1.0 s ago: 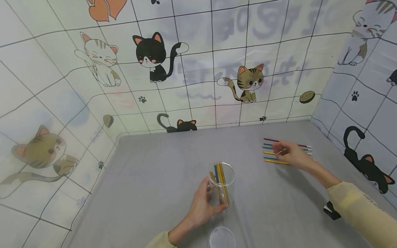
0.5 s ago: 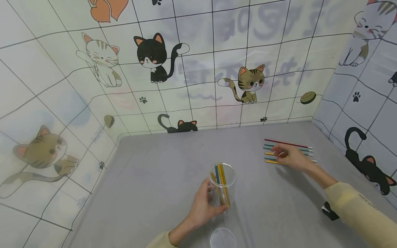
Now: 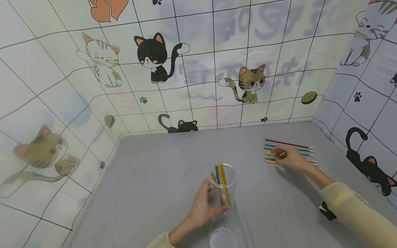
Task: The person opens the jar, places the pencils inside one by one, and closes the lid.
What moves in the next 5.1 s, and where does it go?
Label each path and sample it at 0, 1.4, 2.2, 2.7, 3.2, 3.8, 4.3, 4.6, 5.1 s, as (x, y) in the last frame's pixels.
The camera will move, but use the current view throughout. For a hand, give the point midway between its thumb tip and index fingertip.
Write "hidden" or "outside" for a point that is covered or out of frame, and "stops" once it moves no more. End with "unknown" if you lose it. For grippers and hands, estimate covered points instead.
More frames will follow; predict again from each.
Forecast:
yellow pencil: (292, 165) (292, 165) (292, 166) (292, 167) (286, 163) (271, 155) (251, 149) (241, 145) (229, 141)
right hand: (276, 158) (275, 161) (274, 165) (274, 160) (270, 152) (255, 141) (238, 132) (230, 127) (221, 121)

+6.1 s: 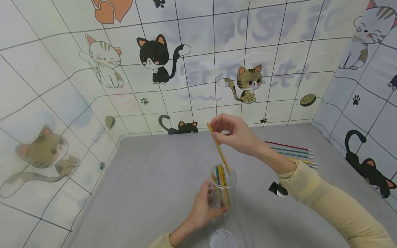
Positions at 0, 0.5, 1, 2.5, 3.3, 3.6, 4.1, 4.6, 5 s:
yellow pencil: (220, 149) (220, 158) (223, 170) hidden hidden hidden hidden hidden hidden
right hand: (214, 133) (214, 141) (214, 144) (257, 143) (271, 148) (274, 151) (275, 153) (275, 155) (275, 158)

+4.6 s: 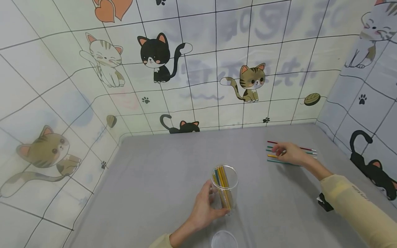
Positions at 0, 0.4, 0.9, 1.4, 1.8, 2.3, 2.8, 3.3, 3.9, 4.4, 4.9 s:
teal pencil: (294, 164) (294, 164) (294, 164) (294, 164) (294, 165) (294, 166) (294, 162) (278, 154) (260, 151) (246, 146) (236, 144)
right hand: (278, 156) (277, 158) (277, 160) (277, 162) (277, 163) (278, 162) (276, 153) (262, 144) (245, 139) (234, 132) (224, 129)

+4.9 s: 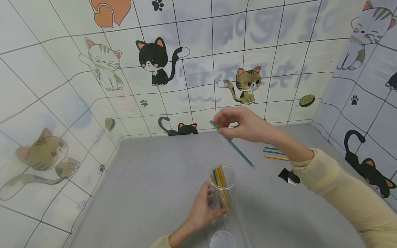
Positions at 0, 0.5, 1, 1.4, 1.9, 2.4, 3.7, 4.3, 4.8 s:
teal pencil: (233, 144) (221, 142) (213, 149) (217, 156) (220, 167) (225, 184) stops
right hand: (220, 129) (211, 126) (205, 134) (210, 142) (214, 153) (215, 154) (262, 143) (268, 146) (271, 148)

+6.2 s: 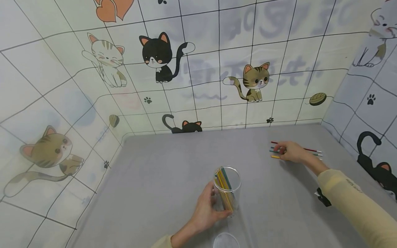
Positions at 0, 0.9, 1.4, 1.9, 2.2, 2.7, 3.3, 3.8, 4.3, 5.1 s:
yellow pencil: (298, 161) (299, 162) (299, 164) (294, 161) (289, 160) (281, 155) (266, 153) (247, 145) (231, 142) (222, 160)
right hand: (280, 155) (281, 159) (281, 159) (277, 150) (273, 147) (267, 140) (254, 131) (241, 120) (231, 116) (221, 142)

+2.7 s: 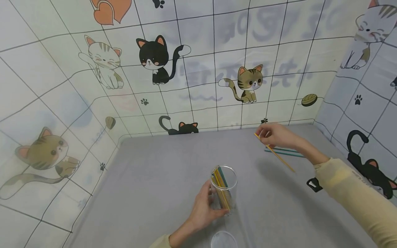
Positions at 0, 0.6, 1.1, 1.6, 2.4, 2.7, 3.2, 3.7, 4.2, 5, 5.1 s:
yellow pencil: (275, 153) (261, 150) (242, 142) (227, 139) (219, 156) (218, 161) (219, 168) (224, 179) hidden hidden hidden
right hand: (261, 139) (249, 131) (236, 119) (227, 115) (217, 141) (215, 148) (214, 154) (213, 158) (229, 147) (261, 140) (263, 141)

